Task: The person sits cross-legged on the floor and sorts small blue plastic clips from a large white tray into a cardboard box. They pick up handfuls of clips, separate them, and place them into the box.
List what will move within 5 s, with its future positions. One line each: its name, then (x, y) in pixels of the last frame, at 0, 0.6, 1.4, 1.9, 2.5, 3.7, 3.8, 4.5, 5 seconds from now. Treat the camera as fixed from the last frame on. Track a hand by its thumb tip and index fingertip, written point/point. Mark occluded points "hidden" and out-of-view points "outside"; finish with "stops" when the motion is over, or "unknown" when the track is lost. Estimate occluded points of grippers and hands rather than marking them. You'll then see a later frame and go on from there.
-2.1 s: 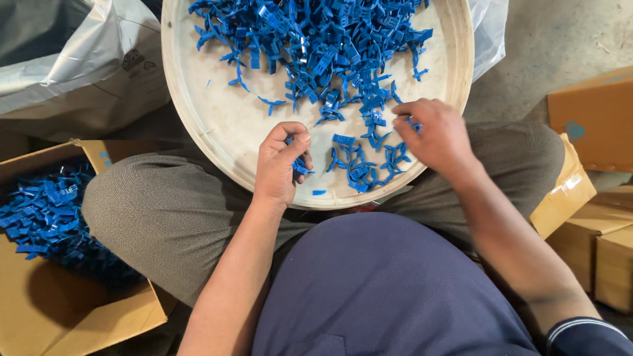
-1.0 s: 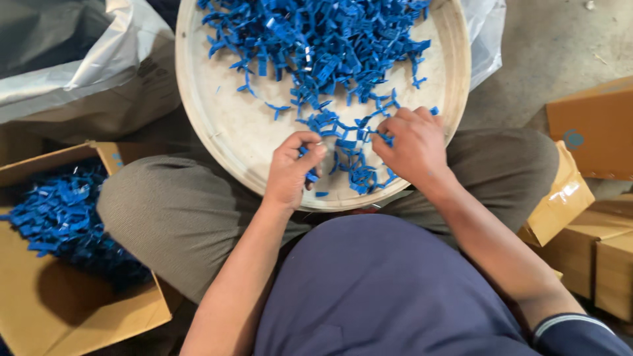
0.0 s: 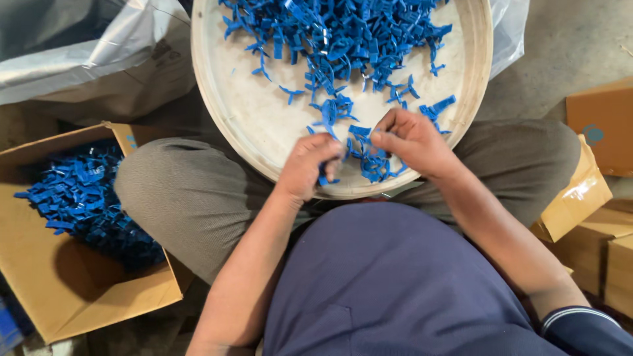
handful of blue plastic clips: (323, 172) (331, 187) (321, 166) (317, 164) (316, 157) (319, 162) (315, 171) (340, 146) (316, 142)
left hand: (337, 143)/(341, 155) (352, 168)/(350, 186) (336, 141)/(327, 143) (335, 139)/(331, 134) (316, 128)/(319, 123) (318, 139)/(326, 145) (310, 139)/(325, 149) (350, 147)/(341, 141) (314, 120)/(327, 127)
right hand: (375, 136)/(376, 136) (379, 136)/(368, 126) (369, 145)/(374, 135) (378, 134)/(387, 128) (368, 152)/(367, 138) (429, 73)/(442, 75) (430, 71)/(440, 77) (349, 128)/(351, 138) (414, 134)/(423, 131)

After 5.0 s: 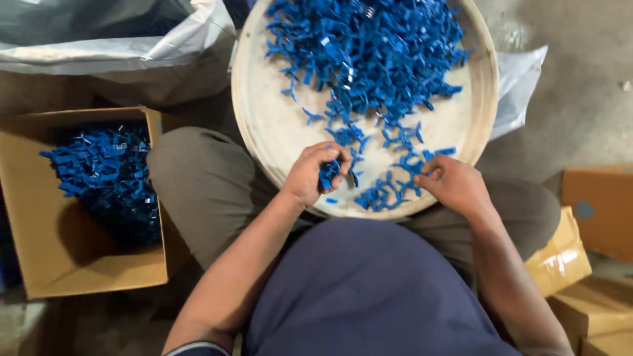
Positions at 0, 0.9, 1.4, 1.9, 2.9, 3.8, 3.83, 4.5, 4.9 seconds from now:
handful of blue plastic clips: (329, 174) (302, 163) (308, 163) (315, 159) (317, 166) (315, 166) (318, 165) (339, 165) (323, 167)
left hand: (330, 154)/(341, 162) (301, 141)/(299, 136) (303, 137)/(309, 133) (305, 132)/(320, 135) (320, 139)/(323, 138) (329, 143)/(325, 147) (335, 145)/(330, 150) (355, 159)/(349, 168) (329, 143)/(330, 142)
right hand: (419, 179)/(427, 178) (381, 190)/(379, 179) (355, 153)/(361, 150) (360, 124)/(359, 119) (355, 183)/(367, 170) (352, 153)/(356, 149) (352, 156)/(356, 151) (362, 177)/(375, 166) (391, 163)/(399, 138)

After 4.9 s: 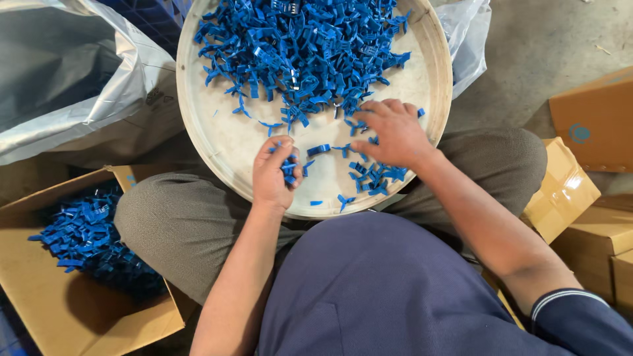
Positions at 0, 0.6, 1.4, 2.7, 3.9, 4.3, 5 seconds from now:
handful of blue plastic clips: (288, 169) (282, 166) (285, 166) (72, 121) hidden hidden hidden
small pile of blue clips: (378, 170) (378, 170) (378, 170) (378, 170) (390, 156) (406, 164) (406, 164)
large heap of blue clips: (302, 51) (302, 51) (302, 51) (302, 51) (302, 51) (289, 33) (295, 30)
left hand: (288, 143)/(289, 142) (282, 147)/(279, 142) (293, 145)/(286, 149) (35, 99)/(27, 100) (335, 202)/(327, 160) (291, 141)/(262, 103) (294, 137)/(273, 96)
right hand: (357, 147)/(359, 119) (357, 155)/(346, 142) (349, 153)/(347, 144) (378, 139)/(374, 138) (343, 180)/(342, 159) (352, 120)/(367, 49) (288, 135)/(309, 71)

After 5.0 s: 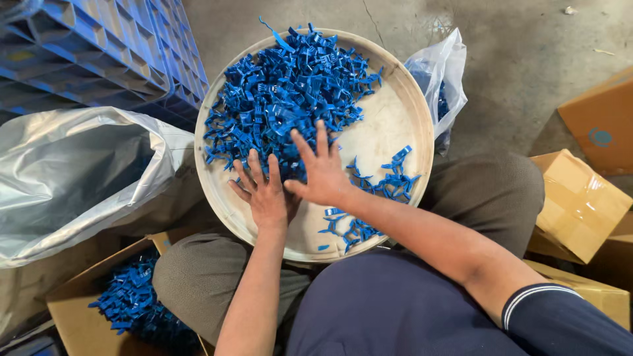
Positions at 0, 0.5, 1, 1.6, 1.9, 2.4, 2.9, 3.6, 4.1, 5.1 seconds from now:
small pile of blue clips: (374, 200) (370, 204) (361, 199) (373, 196) (377, 198) (393, 177) (407, 157) (391, 151) (382, 149) (382, 149)
large heap of blue clips: (285, 101) (280, 105) (276, 112) (278, 105) stops
left hand: (299, 186)/(274, 157) (299, 181)/(270, 153) (305, 185)/(287, 157) (340, 227)/(312, 198) (358, 235)/(329, 190) (364, 204)/(359, 158) (377, 175)/(389, 132) (371, 213)/(362, 150) (369, 195)/(343, 153) (363, 191)/(348, 161)
right hand: (288, 187)/(296, 133) (321, 217)/(311, 188) (335, 233)/(326, 201) (388, 167)/(386, 150) (349, 167)/(343, 150) (396, 151)/(387, 149) (415, 97)/(409, 92) (406, 128)/(413, 128) (408, 128)/(414, 127) (405, 149)/(402, 136)

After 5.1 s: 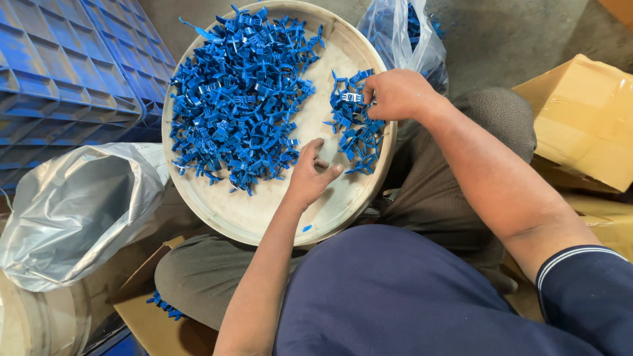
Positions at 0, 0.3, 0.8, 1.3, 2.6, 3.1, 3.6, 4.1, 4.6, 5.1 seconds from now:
handful of blue plastic clips: hidden hidden (285, 226) (250, 227) (249, 219) (264, 221) (266, 217) (268, 212) (271, 208) (246, 216)
left hand: (342, 170)/(323, 142) (333, 164)/(318, 139) (272, 198)/(284, 194) (233, 211)/(237, 205) (234, 203)/(243, 200) (249, 200)/(254, 205) (288, 208)/(291, 205) (278, 224)/(277, 223) (273, 201)/(269, 197) (234, 204)/(233, 200)
right hand: (375, 114)/(371, 100) (369, 102)/(368, 94) (308, 202)/(301, 190) (299, 198)/(289, 192) (274, 221)/(265, 208) (272, 193)/(274, 178) (279, 232)/(275, 215) (274, 235)/(285, 210) (288, 193)/(299, 197) (282, 198)/(284, 179)

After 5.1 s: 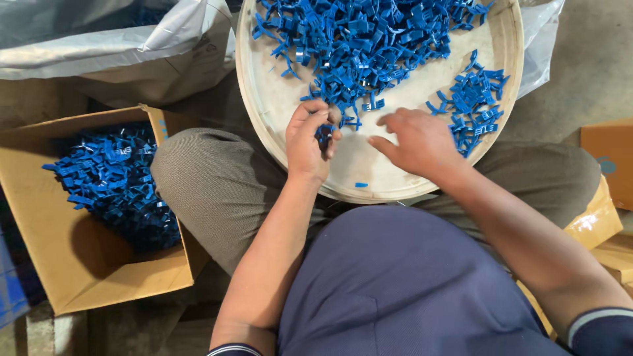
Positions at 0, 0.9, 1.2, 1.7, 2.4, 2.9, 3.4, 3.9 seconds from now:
handful of blue plastic clips: (323, 135) hidden hidden (320, 131) (315, 133) (336, 139) (337, 139) (352, 140)
left hand: (322, 113)/(322, 108) (387, 156)/(376, 161) (385, 151)/(381, 144) (318, 110)/(318, 107) (304, 101)/(306, 106) (318, 103)/(336, 110) (339, 112)/(341, 110) (378, 136)/(369, 138)
right hand: (370, 144)/(380, 126) (388, 163)/(385, 135) (387, 137)/(390, 126) (343, 136)/(349, 119) (338, 153)/(339, 140) (358, 143)/(355, 123) (388, 125)/(395, 117) (384, 140)/(389, 139)

